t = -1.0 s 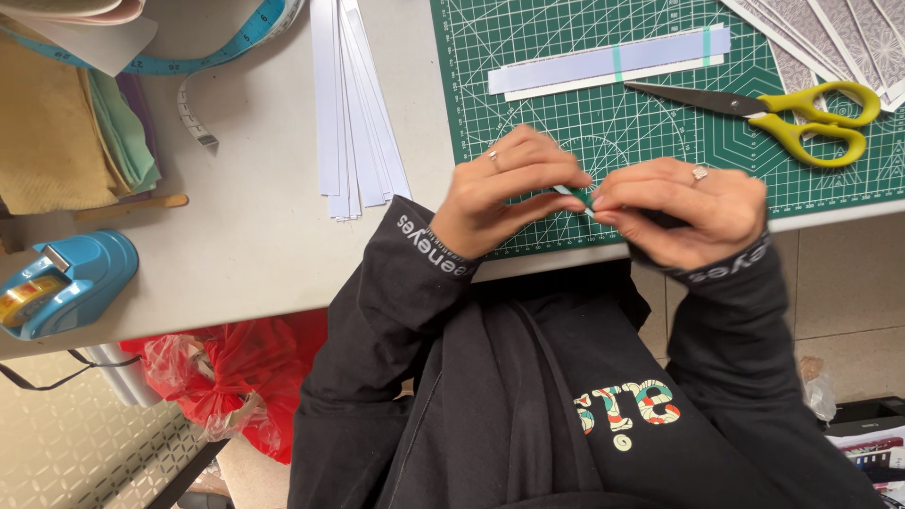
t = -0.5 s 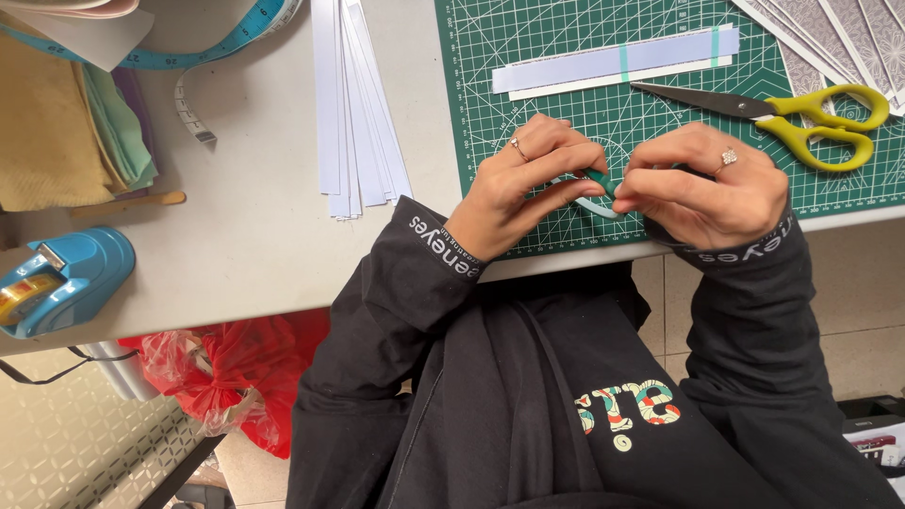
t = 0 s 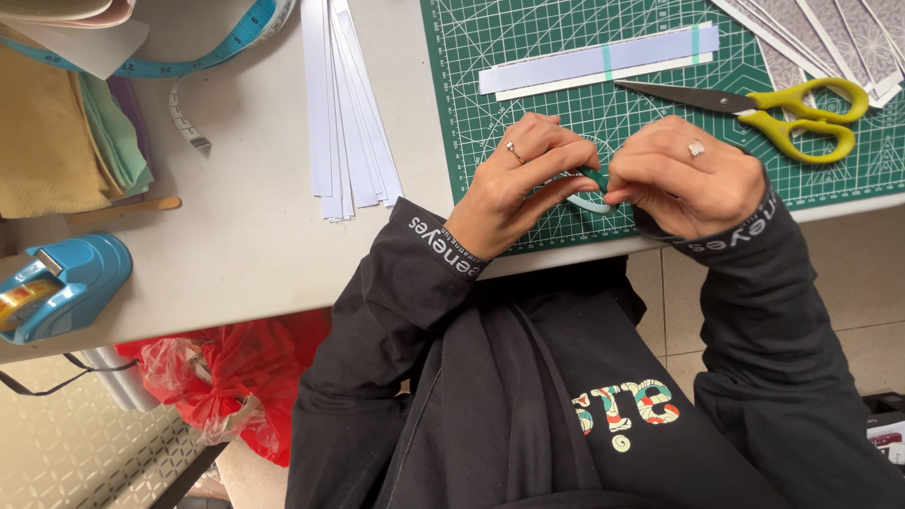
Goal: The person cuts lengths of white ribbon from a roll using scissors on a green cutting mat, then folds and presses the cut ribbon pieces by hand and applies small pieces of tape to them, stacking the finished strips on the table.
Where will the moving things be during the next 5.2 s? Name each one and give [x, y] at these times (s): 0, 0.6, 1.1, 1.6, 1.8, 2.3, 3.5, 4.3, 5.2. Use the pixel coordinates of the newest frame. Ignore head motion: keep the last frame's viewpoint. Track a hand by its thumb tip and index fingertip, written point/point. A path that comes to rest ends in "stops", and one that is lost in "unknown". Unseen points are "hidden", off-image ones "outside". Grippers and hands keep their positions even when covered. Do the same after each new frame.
green tape roll: [580, 188] [583, 187] [584, 187] [587, 184] [584, 181] [515, 183] [514, 200] stops
left hand: [590, 189]/[595, 156] [592, 190]/[601, 156] [600, 191]/[609, 151] [598, 185]/[606, 148] [590, 180]/[594, 144] [478, 179]/[464, 146] [504, 171]/[528, 140] [507, 124]/[513, 86] [509, 123]/[514, 91]
right hand: [603, 189]/[615, 166] [621, 186]/[627, 166] [629, 172]/[627, 162] [644, 167]/[642, 151] [623, 169]/[624, 156] [693, 56]/[690, 54] [489, 55]/[500, 34] [476, 55]/[489, 30] [479, 52]/[492, 30]

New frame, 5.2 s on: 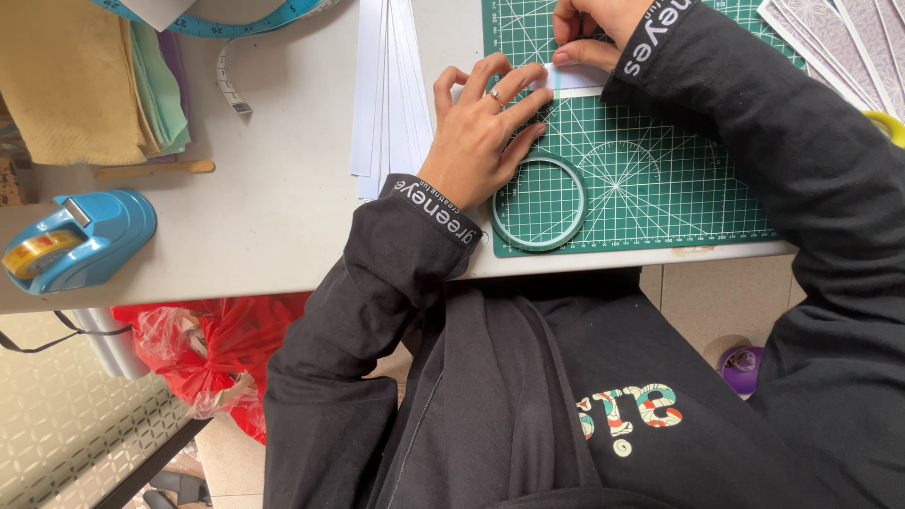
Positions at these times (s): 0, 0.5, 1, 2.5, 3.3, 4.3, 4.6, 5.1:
yellow-green handled scissors: [889, 127] [889, 127] [889, 127] [788, 137] [721, 163] [690, 132] [713, 135] [775, 152]
lavender-white strips with green tape bands: [583, 79] [583, 79] [583, 79] [646, 73] [653, 75] [654, 84] [652, 46] [657, 45]
left hand: [537, 128]/[547, 97] [538, 128]/[550, 96] [537, 126]/[549, 95] [542, 49]/[554, 38] [557, 67]/[574, 31] [565, 64]/outside [559, 51]/[546, 10] [563, 57]/[544, 25]
right hand: [520, 55]/[535, 35] [525, 56]/[538, 32] [577, 43]/[571, 34] [815, 199]/[848, 163] [753, 205]/[780, 158] [718, 160]/[713, 133] [754, 163]/[761, 124] [630, 108]/[625, 96]

